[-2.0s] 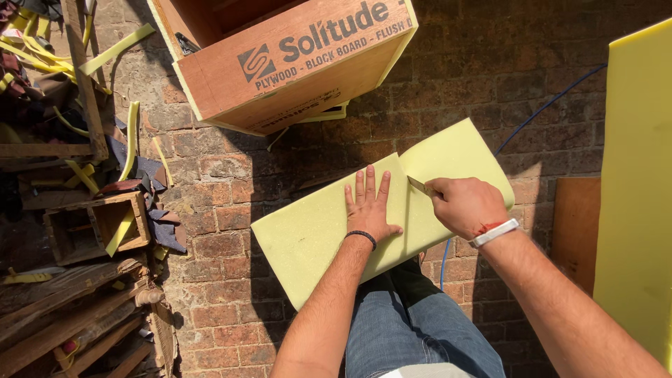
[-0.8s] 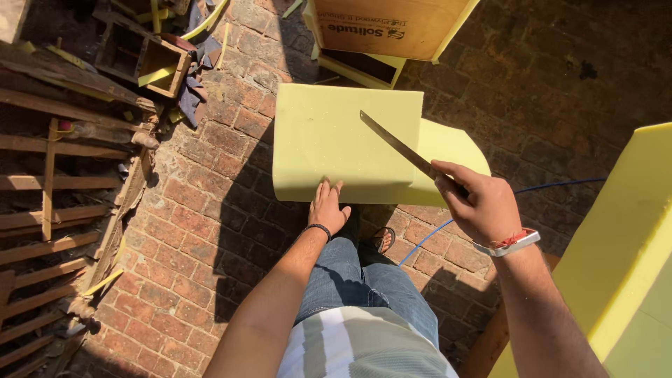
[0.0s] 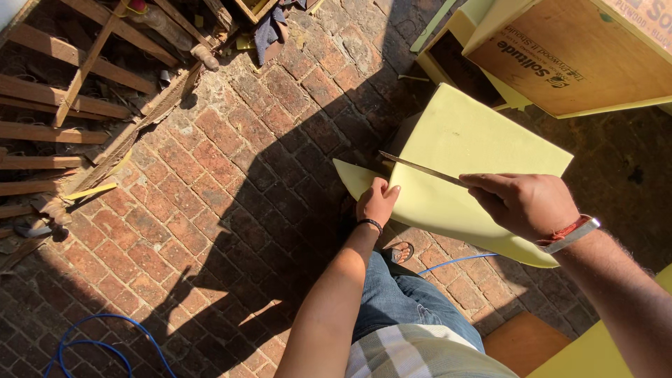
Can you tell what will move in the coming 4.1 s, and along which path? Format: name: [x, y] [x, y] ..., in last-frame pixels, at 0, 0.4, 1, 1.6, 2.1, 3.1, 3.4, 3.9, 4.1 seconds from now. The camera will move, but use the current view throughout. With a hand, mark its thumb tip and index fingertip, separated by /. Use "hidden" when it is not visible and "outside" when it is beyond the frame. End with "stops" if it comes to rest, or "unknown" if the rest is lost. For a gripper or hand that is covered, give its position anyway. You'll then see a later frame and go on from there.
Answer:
dark metal saw blade: [433, 172] [429, 170] [424, 175] [424, 176] [451, 194] [513, 228] [525, 235] [504, 252] [454, 234]
loose yellow foam sheet: [446, 212] [450, 215] [441, 215] [438, 217] [449, 219] [465, 236] [465, 242] [439, 259] [394, 247]
left hand: [398, 186]/[386, 188] [409, 189]/[399, 190] [394, 183]/[384, 187] [391, 182]/[382, 190] [383, 186]/[375, 193] [383, 204]/[370, 209] [393, 212]/[381, 215] [398, 226]/[384, 225] [350, 206]/[338, 208]
right hand: [474, 193]/[463, 179] [472, 191]/[462, 179] [461, 184]/[449, 175] [448, 185]/[438, 177] [468, 204]/[465, 195] [527, 233]/[510, 223] [542, 239]/[525, 229] [524, 269]/[518, 254] [470, 261]/[469, 241]

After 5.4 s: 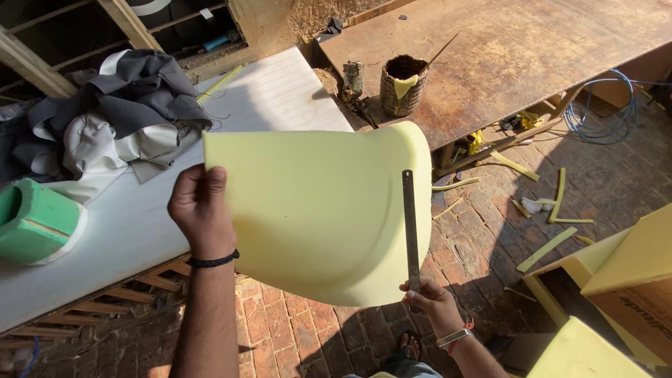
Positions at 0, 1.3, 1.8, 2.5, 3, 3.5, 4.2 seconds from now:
dark metal saw blade: [411, 231] [295, 177] stops
loose yellow foam sheet: [320, 210] [305, 183] stops
small foam-topped plywood box: [588, 357] [588, 357] [588, 357] [588, 357] outside outside outside
left hand: [217, 167]/[216, 170] [352, 187]/[356, 177] [477, 295]/[482, 289] outside outside outside outside
right hand: [408, 290]/[404, 282] [403, 269]/[404, 270] outside outside outside outside outside

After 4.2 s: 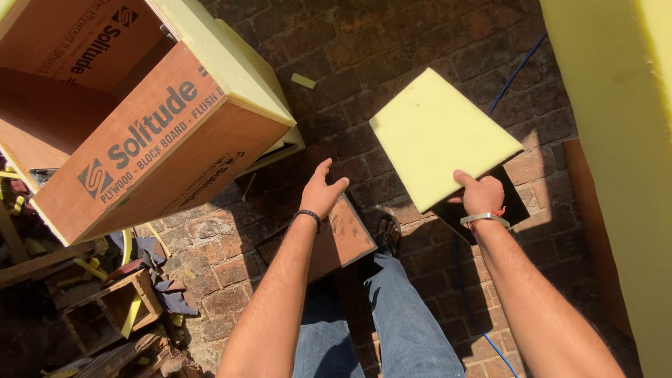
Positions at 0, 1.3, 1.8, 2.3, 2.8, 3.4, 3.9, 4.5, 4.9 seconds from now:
small foam-topped plywood box: [443, 136] [321, 218] [287, 244] [199, 300] stops
small bare plywood box: [326, 239] [269, 321] [255, 374] [240, 364] [221, 297] [246, 270] [249, 264] [230, 266] [236, 267]
left hand: [347, 179]/[326, 157] [256, 349]/[245, 349] outside outside [206, 362]/[214, 367] [248, 323]/[253, 321] [254, 324]/[251, 312] [219, 352]/[227, 331] outside
right hand: [458, 175]/[464, 190] [352, 231]/[355, 230] [316, 229]/[329, 224] [249, 316]/[251, 320] [140, 304]/[165, 266] [167, 286]/[183, 249] [192, 268]/[185, 240] [170, 274]/[166, 254] [111, 323]/[107, 311]

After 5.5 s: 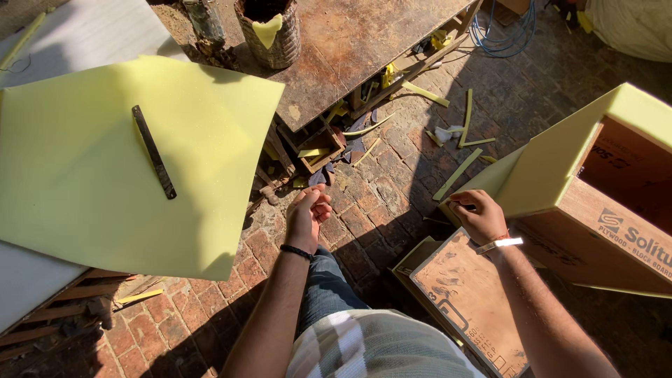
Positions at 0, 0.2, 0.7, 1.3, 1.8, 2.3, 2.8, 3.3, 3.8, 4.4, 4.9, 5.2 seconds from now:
crusty glue can: [268, 31] [268, 31] [268, 31] [288, 44] [306, 46] [388, 126] [446, 230] [454, 261] [452, 283] [440, 274] [446, 289] [446, 296]
wooden glue stick: hidden outside outside [309, 11] [349, 13] [437, 173] [502, 285] [479, 340] [476, 341] outside outside outside
left hand: [316, 192]/[324, 188] [275, 144]/[287, 145] [249, 76]/[264, 88] [303, 61]/[318, 77] [305, 64]/[311, 89] [378, 142]/[366, 164] [430, 243]/[417, 260] [436, 269]/[419, 283] [434, 282]/[422, 294] [421, 275]/[409, 290] [427, 289]/[414, 303] [428, 294]/[413, 306]
right hand: [454, 206]/[453, 199] [409, 145]/[408, 138] [287, 27]/[283, 22] [333, 4]/outside [379, 21]/[380, 20] [440, 207]/[453, 196] [520, 328]/[528, 329] outside [464, 376]/[468, 376] outside outside outside

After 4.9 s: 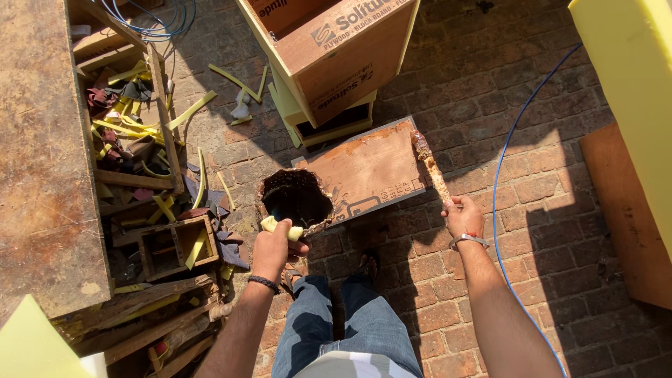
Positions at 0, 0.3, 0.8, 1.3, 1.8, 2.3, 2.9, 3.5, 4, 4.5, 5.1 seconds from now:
crusty glue can: [295, 202] [302, 203] [280, 214] [264, 218] [261, 224] [264, 224] [275, 222] [281, 219] [294, 218] [298, 217] [296, 208]
wooden glue stick: [433, 171] [450, 220] [436, 221] [359, 241] [324, 190] [363, 187] [357, 187] [382, 213] [402, 201] [416, 169] [427, 232]
left hand: [285, 221]/[300, 235] [292, 222]/[304, 237] [271, 233]/[284, 245] [256, 239]/[272, 249] [253, 245]/[270, 256] [256, 244]/[272, 255] [266, 241]/[280, 254] [272, 237]/[286, 251] [283, 239]/[295, 252] [285, 236]/[296, 251] [284, 228]/[296, 242]
right hand: [447, 202]/[450, 199] [470, 259]/[474, 253] [450, 260]/[456, 256] [390, 269]/[391, 264] [347, 213]/[350, 213] [375, 215]/[378, 217] [367, 213]/[369, 214] [410, 241]/[413, 236] [433, 229]/[431, 226] [438, 205]/[438, 199] [447, 272]/[448, 265]

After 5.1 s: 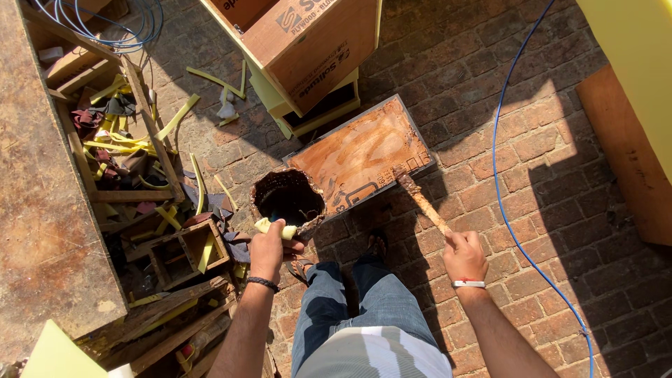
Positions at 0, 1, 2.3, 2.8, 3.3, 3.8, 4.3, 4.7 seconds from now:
crusty glue can: [288, 200] [257, 210] [272, 203] [226, 200] [12, 252] outside outside outside
wooden glue stick: [424, 205] [372, 157] [447, 187] [264, 184] [51, 187] outside outside outside
left hand: [279, 221]/[293, 233] [251, 231]/[270, 240] [266, 224]/[282, 234] [233, 216]/[252, 230] [33, 261]/[71, 254] outside/[34, 255] [95, 358]/[106, 345] outside
right hand: [448, 241]/[448, 234] [394, 186]/[397, 179] [471, 224]/[475, 214] [315, 175]/[313, 172] [73, 220]/[59, 216] [136, 228]/[131, 221] [123, 258]/[127, 257] [117, 360]/[121, 356]

